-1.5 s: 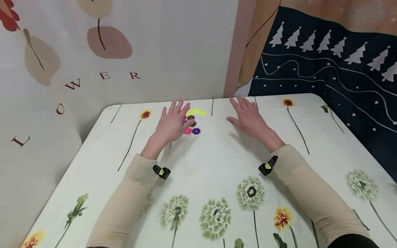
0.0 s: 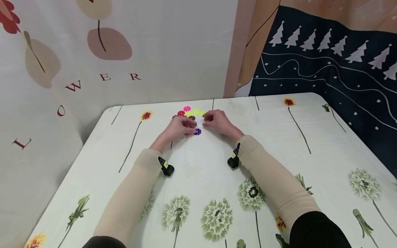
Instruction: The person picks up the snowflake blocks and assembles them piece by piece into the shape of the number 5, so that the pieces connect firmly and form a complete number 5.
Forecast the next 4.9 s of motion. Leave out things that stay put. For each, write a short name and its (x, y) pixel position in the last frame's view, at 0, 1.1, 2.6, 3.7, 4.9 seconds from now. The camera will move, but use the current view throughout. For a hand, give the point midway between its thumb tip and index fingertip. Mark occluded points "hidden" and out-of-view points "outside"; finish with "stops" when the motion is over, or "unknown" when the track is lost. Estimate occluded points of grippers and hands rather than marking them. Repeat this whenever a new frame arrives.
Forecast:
purple snowflake block: (197, 132) (197, 130) (208, 119) (212, 117) (214, 115)
white snowflake block: (202, 123) (202, 123) (219, 115) stops
left hand: (190, 128) (190, 130) (200, 119) (205, 118) (207, 115)
right hand: (197, 121) (195, 123) (216, 112) stops

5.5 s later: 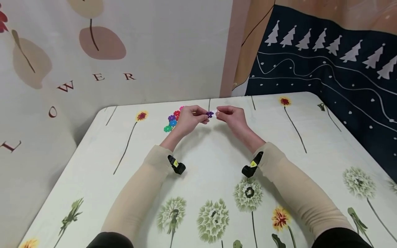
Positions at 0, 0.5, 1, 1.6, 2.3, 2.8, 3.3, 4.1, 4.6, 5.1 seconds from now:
purple snowflake block: (210, 114) (211, 116) (212, 117) (217, 112) (217, 114) (218, 114) (217, 115) (212, 118) (211, 120) (210, 123)
pink snowflake block: (185, 133) (185, 133) (185, 133) (185, 133) (185, 131) (186, 130) (194, 127) (203, 121) (204, 122) (204, 124)
left hand: (203, 114) (205, 115) (200, 117) (181, 128) (180, 132) (181, 129) (188, 125) (197, 119) stops
right hand: (211, 110) (209, 112) (208, 114) (214, 110) (214, 111) (215, 112) (214, 113) (209, 115) (208, 118) (206, 121)

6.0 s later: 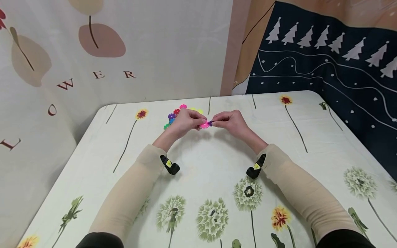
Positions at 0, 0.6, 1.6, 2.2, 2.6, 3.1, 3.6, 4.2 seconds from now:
purple snowflake block: (210, 123) (211, 122) (214, 120) (218, 118) (217, 118) (216, 119) stops
pink snowflake block: (205, 125) (206, 124) (207, 121) (211, 119) (211, 120) (209, 121) stops
gray snowflake block: (176, 135) (176, 135) (176, 135) (176, 135) (176, 135) (176, 136) (176, 134) (193, 126)
left hand: (200, 120) (201, 118) (200, 118) (184, 126) (172, 134) (172, 137) (172, 133) (187, 125)

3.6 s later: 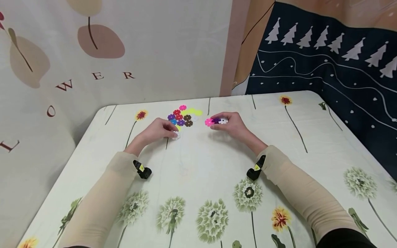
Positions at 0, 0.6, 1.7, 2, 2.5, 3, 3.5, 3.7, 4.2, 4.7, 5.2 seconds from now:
gray snowflake block: (176, 135) (193, 126) (201, 124) (202, 123) (206, 122) (207, 124) (206, 125) (206, 125) (208, 124) (208, 125) (205, 127)
left hand: (172, 134) (186, 125) (193, 125) (195, 124) (199, 122) (199, 124) (199, 125) (198, 125) (181, 125) (165, 133) (166, 133)

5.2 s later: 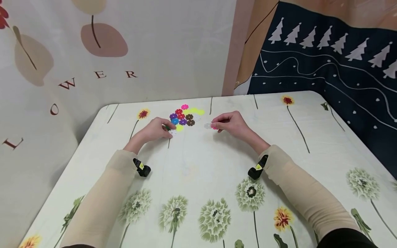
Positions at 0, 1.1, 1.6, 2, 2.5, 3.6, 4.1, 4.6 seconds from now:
purple snowflake block: hidden hidden hidden hidden hidden hidden (219, 131) (217, 140)
white snowflake block: hidden hidden hidden hidden hidden hidden (223, 137) (221, 146)
white snowflake block: (173, 133) (195, 127) (199, 124) (199, 124) (201, 125) (203, 125) (202, 121) (205, 123)
left hand: (168, 133) (189, 125) (193, 122) (194, 121) (195, 121) stops

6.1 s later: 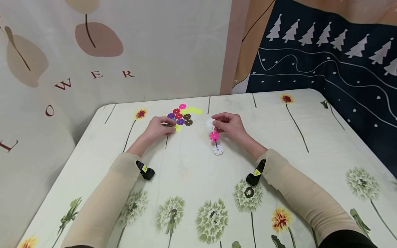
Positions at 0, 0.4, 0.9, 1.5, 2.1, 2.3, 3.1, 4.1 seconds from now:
white snowflake block: (218, 149) (218, 151) (217, 149) (213, 150) (211, 152) stops
yellow snowflake block: (177, 127) (177, 127) (177, 130) (194, 127) (200, 125) stops
left hand: (170, 127) (171, 128) (172, 129) (187, 127) (193, 126) stops

